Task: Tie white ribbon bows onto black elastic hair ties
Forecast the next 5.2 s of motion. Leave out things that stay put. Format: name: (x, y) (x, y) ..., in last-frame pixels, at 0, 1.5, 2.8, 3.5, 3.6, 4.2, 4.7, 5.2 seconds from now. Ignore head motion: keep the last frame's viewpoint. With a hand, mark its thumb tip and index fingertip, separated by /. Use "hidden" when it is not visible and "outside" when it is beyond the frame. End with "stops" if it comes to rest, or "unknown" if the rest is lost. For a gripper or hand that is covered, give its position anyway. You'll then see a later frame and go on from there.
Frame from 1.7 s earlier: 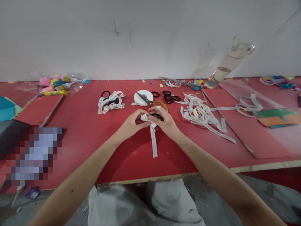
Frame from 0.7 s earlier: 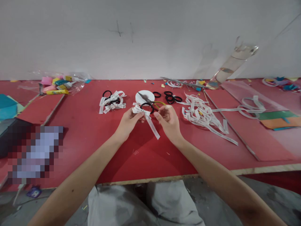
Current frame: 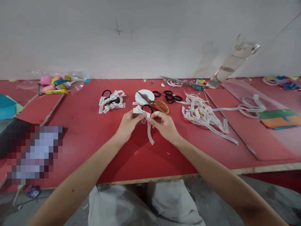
black hair tie with white ribbon bow: (145, 114) (145, 113) (148, 113) (149, 118) (149, 118) (151, 120) (151, 120) (147, 117)
left hand: (147, 113)/(145, 116) (148, 113)/(145, 114) (147, 112)/(143, 116) (152, 118)/(148, 126) (151, 116)/(146, 125) (154, 121)/(146, 127) (155, 127)/(152, 116) (151, 119)/(150, 105)
right hand: (147, 119)/(151, 122) (148, 119)/(152, 121) (151, 118)/(152, 116) (156, 113)/(156, 115) (156, 113)/(156, 116) (154, 111)/(158, 119) (156, 111)/(158, 117) (150, 118)/(149, 119)

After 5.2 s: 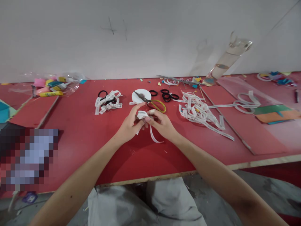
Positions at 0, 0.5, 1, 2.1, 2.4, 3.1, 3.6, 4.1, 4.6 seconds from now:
black hair tie with white ribbon bow: (143, 116) (145, 115) (147, 118) (139, 111) (137, 110) (143, 119) (146, 118) (149, 113) (146, 117)
left hand: (147, 118)/(146, 104) (147, 119)/(147, 105) (145, 117)/(144, 109) (141, 111)/(139, 113) (139, 108)/(136, 113) (148, 120)/(147, 118) (146, 115)/(144, 117) (144, 113)/(142, 113) (147, 116)/(145, 117)
right hand: (146, 118)/(145, 118) (146, 116)/(148, 117) (146, 120)/(148, 112) (145, 117)/(149, 122) (145, 118)/(149, 123) (147, 116)/(150, 117) (147, 117)/(147, 116) (156, 110)/(156, 111) (147, 117)/(148, 117)

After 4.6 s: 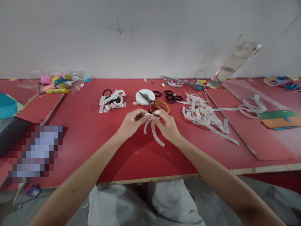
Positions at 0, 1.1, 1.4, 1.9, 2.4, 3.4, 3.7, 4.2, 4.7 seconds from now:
black hair tie with white ribbon bow: (150, 117) (152, 113) (150, 120) (150, 117) (150, 119) (151, 119) (153, 120) stops
left hand: (151, 116)/(149, 117) (152, 121)/(150, 116) (152, 120)/(150, 118) (149, 114)/(145, 120) (152, 118)/(148, 121) (147, 115)/(145, 121) (154, 118)/(150, 122) stops
right hand: (152, 117)/(152, 117) (153, 116)/(153, 113) (149, 123)/(149, 119) (153, 115)/(155, 112) (153, 115)/(153, 118) (157, 114)/(156, 118) (156, 114)/(156, 119) (159, 115)/(157, 122) (160, 115)/(157, 117)

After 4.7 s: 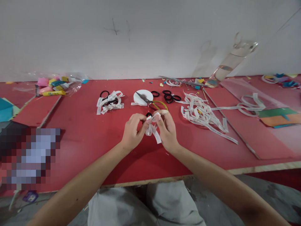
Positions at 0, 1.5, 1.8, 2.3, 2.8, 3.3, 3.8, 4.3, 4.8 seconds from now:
black hair tie with white ribbon bow: (151, 121) (150, 123) (149, 122) (147, 122) (141, 118) (144, 120) (146, 122) (145, 122) (148, 121)
left hand: (149, 120)/(147, 123) (147, 118)/(146, 123) (148, 116)/(145, 122) (145, 113)/(142, 120) (138, 110)/(137, 117) (140, 111)/(139, 118) (143, 114)/(142, 119) (142, 112)/(142, 120) (147, 116)/(146, 118)
right hand: (158, 115)/(155, 117) (153, 119)/(151, 126) (150, 117)/(151, 126) (150, 118)/(148, 123) (137, 133)/(142, 129) (144, 127)/(148, 133) (142, 126)/(148, 134) (143, 127)/(148, 135) (152, 116)/(155, 111)

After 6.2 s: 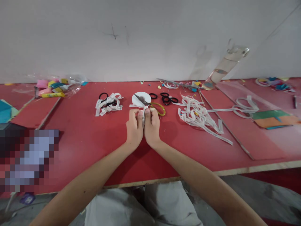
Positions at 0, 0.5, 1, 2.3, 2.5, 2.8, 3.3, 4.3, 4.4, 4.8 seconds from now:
right hand: (148, 109)/(146, 115) (149, 111)/(147, 117) (147, 111)/(146, 117) (145, 113)/(145, 116) (146, 111)/(145, 112) (144, 111)/(143, 115) (144, 114)/(144, 117) (143, 115)/(144, 118) (143, 115)/(145, 118) (146, 113)/(144, 117)

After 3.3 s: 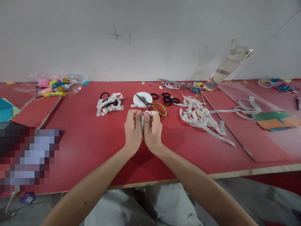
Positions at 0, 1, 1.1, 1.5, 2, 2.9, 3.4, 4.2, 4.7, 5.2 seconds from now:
black hair tie with white ribbon bow: (142, 119) (142, 121) (142, 121) (146, 117) (144, 121) (145, 120) (146, 118) (147, 114) (144, 117) (144, 118)
left hand: (139, 111)/(140, 117) (140, 111)/(141, 119) (141, 111)/(142, 119) (144, 114)/(143, 117) (141, 111)/(142, 119) (142, 112)/(142, 118) (144, 112)/(144, 114) (145, 114)/(145, 115) (143, 111)/(143, 115) (144, 111)/(144, 116)
right hand: (145, 114)/(146, 117) (144, 116)/(145, 119) (145, 115)/(146, 119) (148, 113)/(145, 117) (148, 113)/(146, 119) (149, 113)/(146, 118) (150, 111)/(146, 114) (148, 111)/(146, 114) stops

